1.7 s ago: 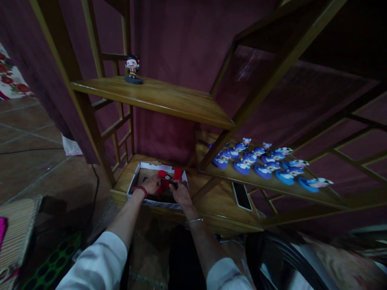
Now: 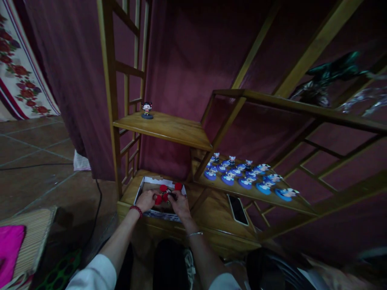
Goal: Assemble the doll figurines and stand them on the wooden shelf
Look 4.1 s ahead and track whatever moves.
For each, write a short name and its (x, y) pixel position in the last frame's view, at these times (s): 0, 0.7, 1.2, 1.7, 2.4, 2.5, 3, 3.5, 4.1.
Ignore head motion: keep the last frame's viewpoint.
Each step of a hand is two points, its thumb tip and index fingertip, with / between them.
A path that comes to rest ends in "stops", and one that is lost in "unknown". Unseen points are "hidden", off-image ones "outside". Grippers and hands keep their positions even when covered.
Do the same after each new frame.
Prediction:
black-haired doll figurine in red outfit: (173, 196) (173, 200) (174, 202) (172, 201) (170, 202) stops
round red figurine base: (158, 200) (160, 204) (161, 205) (160, 207) (158, 208) stops
left hand: (155, 197)/(159, 196) (158, 201)/(161, 199) (158, 200)/(161, 195) (159, 209)/(160, 197) (159, 218)/(158, 199) stops
right hand: (170, 196)/(171, 193) (171, 200)/(170, 195) (170, 202)/(169, 196) (169, 203)/(169, 197) stops

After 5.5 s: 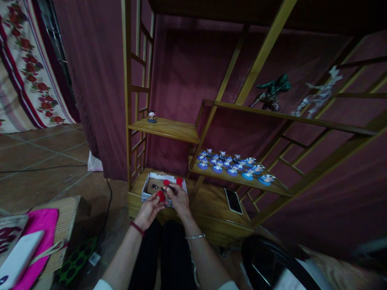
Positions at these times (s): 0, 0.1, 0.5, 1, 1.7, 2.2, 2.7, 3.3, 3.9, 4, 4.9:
right hand: (169, 189)/(168, 185) (169, 189)/(168, 185) (169, 191)/(168, 186) (167, 193)/(169, 188) (166, 194)/(168, 187) (166, 194)/(168, 187) (166, 195)/(167, 186) (165, 196)/(165, 187) stops

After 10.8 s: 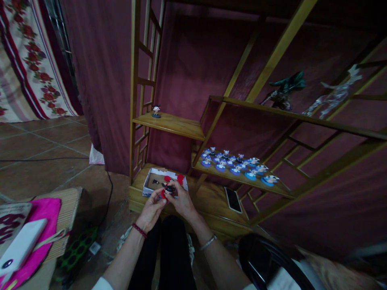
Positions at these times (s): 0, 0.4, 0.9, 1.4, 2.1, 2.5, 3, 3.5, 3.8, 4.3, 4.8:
black-haired doll figurine in red outfit: (169, 190) (169, 191) (169, 191) (169, 191) (170, 190) (168, 188) (167, 179) (168, 172) (168, 167) (170, 159) (173, 151)
round red figurine base: (163, 195) (164, 195) (164, 195) (164, 195) (165, 194) (163, 192) (164, 185) (165, 178) (166, 172) (169, 165) (172, 157)
left hand: (167, 201)/(165, 189) (167, 201)/(165, 190) (166, 200)/(166, 191) (166, 199)/(167, 192) (166, 198)/(166, 191) (164, 195)/(165, 188) (165, 186)/(165, 178) (165, 178)/(165, 171) (167, 173)/(166, 166) (168, 165)/(168, 159) (171, 158)/(169, 153)
right hand: (168, 194)/(167, 187) (168, 194)/(167, 187) (169, 195)/(168, 188) (170, 196)/(167, 188) (170, 195)/(167, 184) (169, 195)/(166, 181) (168, 186)/(168, 171) (168, 179)/(167, 170) (169, 175)/(169, 166) (170, 167)/(170, 158) (172, 160)/(172, 153)

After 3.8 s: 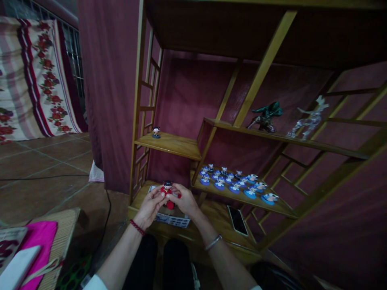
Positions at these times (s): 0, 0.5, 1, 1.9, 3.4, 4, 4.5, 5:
black-haired doll figurine in red outfit: (167, 187) (169, 179) (170, 172) (171, 156) (173, 144) (173, 141) stops
round red figurine base: (165, 193) (167, 186) (170, 178) (170, 163) (171, 150) (171, 147) stops
left hand: (165, 194)/(165, 187) (167, 186)/(166, 179) (169, 179)/(167, 174) (170, 164)/(169, 161) (172, 150)/(168, 149) (167, 148)/(168, 146) (165, 147)/(169, 143) (166, 146)/(170, 142)
right hand: (168, 196)/(168, 186) (169, 188)/(168, 179) (170, 181)/(170, 173) (171, 165)/(171, 159) (172, 152)/(173, 147) unknown

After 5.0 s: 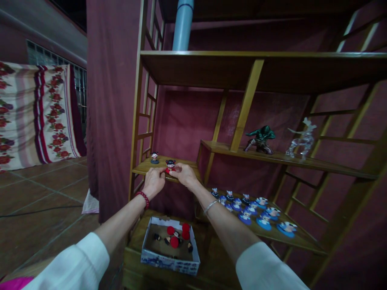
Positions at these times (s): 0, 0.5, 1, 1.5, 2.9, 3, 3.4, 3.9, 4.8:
round red figurine base: (169, 172) (168, 170) (168, 168) (167, 167) (167, 164) stops
left hand: (164, 174)/(168, 169) (163, 172)/(167, 168) (163, 170)/(166, 166) (162, 169)/(166, 167) (169, 168)/(167, 171) stops

